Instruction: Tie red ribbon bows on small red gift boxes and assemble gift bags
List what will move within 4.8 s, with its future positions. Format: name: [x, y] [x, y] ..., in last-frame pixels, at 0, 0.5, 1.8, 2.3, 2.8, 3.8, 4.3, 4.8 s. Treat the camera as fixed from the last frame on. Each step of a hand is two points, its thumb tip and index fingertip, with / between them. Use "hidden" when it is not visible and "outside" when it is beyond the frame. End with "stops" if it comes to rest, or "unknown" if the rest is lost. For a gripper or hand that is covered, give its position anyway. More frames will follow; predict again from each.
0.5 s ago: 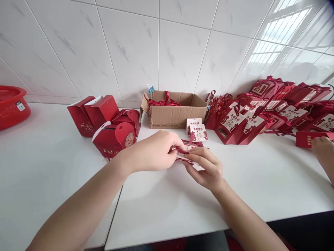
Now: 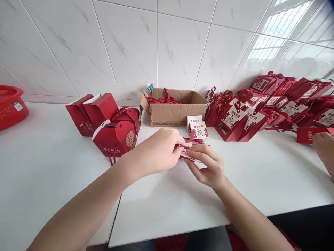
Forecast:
red ribbon: [183, 150] [185, 155] [185, 160] [189, 160] [192, 158] [187, 158] stops
left hand: [184, 149]/[185, 160] [178, 149]/[177, 163] [173, 153]/[176, 164] [166, 157]/[175, 166] [181, 173]/[179, 165] [181, 153]/[183, 165] [182, 155]/[180, 164] [179, 154]/[177, 166]

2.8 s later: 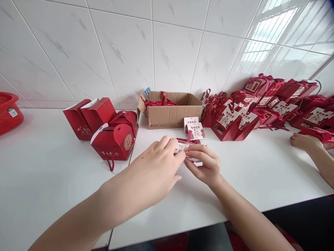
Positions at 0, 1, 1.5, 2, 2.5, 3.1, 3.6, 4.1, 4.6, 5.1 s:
red gift box with white printed card: [188, 153] [187, 154] [187, 156] [187, 155] [188, 154] [188, 156] [189, 159] [188, 164] [183, 164] [186, 169]
red ribbon: [189, 158] [184, 158] [183, 159] [182, 158] [181, 157] [183, 153] [191, 154] [198, 155] [197, 145] [201, 143]
left hand: [178, 173]/[176, 165] [179, 154]/[181, 165] [179, 155]/[177, 164] [176, 155]/[175, 166] [180, 159]/[181, 164] [179, 149]/[182, 157] [195, 157]/[195, 160] [197, 156]/[203, 152] [199, 147]/[195, 145] [200, 144]/[200, 136]
right hand: [186, 159]/[185, 156] [187, 159]/[183, 158] [187, 160]/[182, 159] [187, 158]/[184, 157] [189, 156]/[184, 155] [186, 160]/[184, 154] [189, 159]/[190, 159] [198, 156]/[197, 159] [190, 152]/[196, 146] [190, 152]/[192, 150]

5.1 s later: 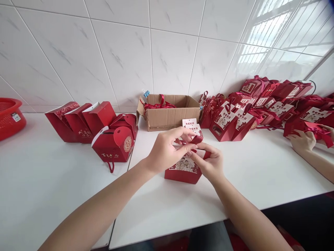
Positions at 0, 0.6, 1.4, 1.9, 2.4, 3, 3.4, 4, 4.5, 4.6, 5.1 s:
red gift box with white printed card: [184, 168] [221, 133] [214, 127] stops
plain red gift box: [100, 117] [100, 117] [100, 117] [100, 117] [92, 116] [77, 111] hidden [183, 145] [183, 147] stops
red ribbon: [197, 143] [231, 116] [221, 112] hidden hidden hidden hidden hidden hidden hidden hidden
right hand: [187, 152]/[189, 150] [219, 130]/[230, 125] [207, 138]/[224, 134] [207, 138]/[221, 127] [206, 142]/[213, 128] [205, 142]/[210, 129] [203, 139]/[207, 130] [195, 143]/[196, 135] [195, 142]/[199, 142] [195, 142]/[199, 138] [195, 140]/[197, 140]

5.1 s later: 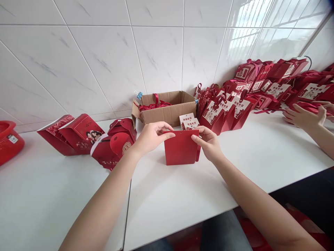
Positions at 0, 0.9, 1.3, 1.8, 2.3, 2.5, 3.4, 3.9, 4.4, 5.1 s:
plain red gift box: [181, 147] [183, 148] [185, 150] stops
white printed card: [191, 124] [191, 124] [191, 124] [191, 124] [192, 129] [200, 117] [191, 144] [188, 144] [187, 144] [186, 145]
left hand: [176, 134]/[172, 133] [180, 133]/[183, 135] [185, 136]/[180, 138] [187, 138]/[181, 141] [181, 137]/[176, 138] [180, 137]/[178, 137] [175, 134]/[175, 137] [185, 138]/[178, 125] [185, 138]/[180, 128] [186, 138]/[179, 136]
right hand: [193, 136]/[195, 135] [192, 136]/[190, 136] [208, 124]/[197, 126] [196, 131]/[201, 124] [200, 131]/[199, 125] [204, 126]/[202, 117] [199, 134]/[201, 134] [193, 136]/[192, 135] [191, 135]/[190, 134] [193, 136]/[192, 136]

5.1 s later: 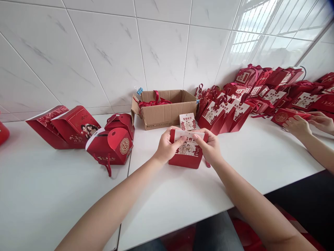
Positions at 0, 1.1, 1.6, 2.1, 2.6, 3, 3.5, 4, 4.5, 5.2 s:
plain red gift box: [187, 151] [171, 148] [171, 148] [175, 147] [194, 163] [193, 180] [192, 181] [192, 180] [192, 161] [191, 158]
white printed card: [188, 143] [169, 141] [168, 140] [174, 140] [196, 157] [196, 175] [195, 175] [195, 176] [194, 155] [190, 151]
red ribbon: [207, 163] [207, 163] [216, 147] hidden [216, 148] [207, 164] [206, 165] [207, 166] [215, 146] [219, 144]
left hand: [188, 137]/[181, 134] [168, 132]/[161, 132] [168, 132]/[162, 132] [175, 133]/[166, 133] [197, 150]/[187, 150] [194, 155]/[193, 165] [201, 153]/[208, 157] [198, 154]/[195, 157] [193, 146]/[190, 143] [188, 142]/[187, 143]
right hand: [195, 135]/[193, 135] [201, 143]/[199, 141] [200, 137]/[199, 136] [211, 133]/[214, 129] [202, 144]/[207, 142] [204, 160]/[208, 158] [202, 162]/[207, 160] [202, 163]/[205, 161] [198, 143]/[201, 141] [192, 144]/[193, 140]

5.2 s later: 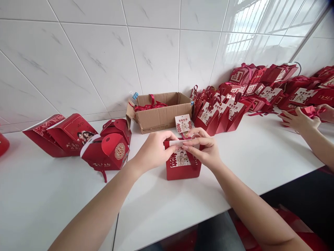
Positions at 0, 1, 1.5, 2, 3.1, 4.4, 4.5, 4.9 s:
plain red gift box: [183, 161] [183, 161] [171, 146] hidden [161, 133] [147, 139] [147, 139] [147, 136]
white printed card: [182, 154] [183, 154] [173, 143] hidden [165, 131] [150, 135] stops
red ribbon: [189, 152] [170, 145] [151, 125] [132, 133] [149, 151] [141, 164] [140, 164] [143, 166]
left hand: [180, 145]/[179, 146] [170, 147]/[165, 148] [151, 117]/[148, 109] [130, 122]/[137, 115] [153, 145]/[164, 143] [138, 155]/[153, 153] [138, 156]/[154, 155] [140, 161]/[151, 150]
right hand: [184, 147]/[185, 143] [182, 145]/[193, 146] [173, 151]/[188, 151] unknown

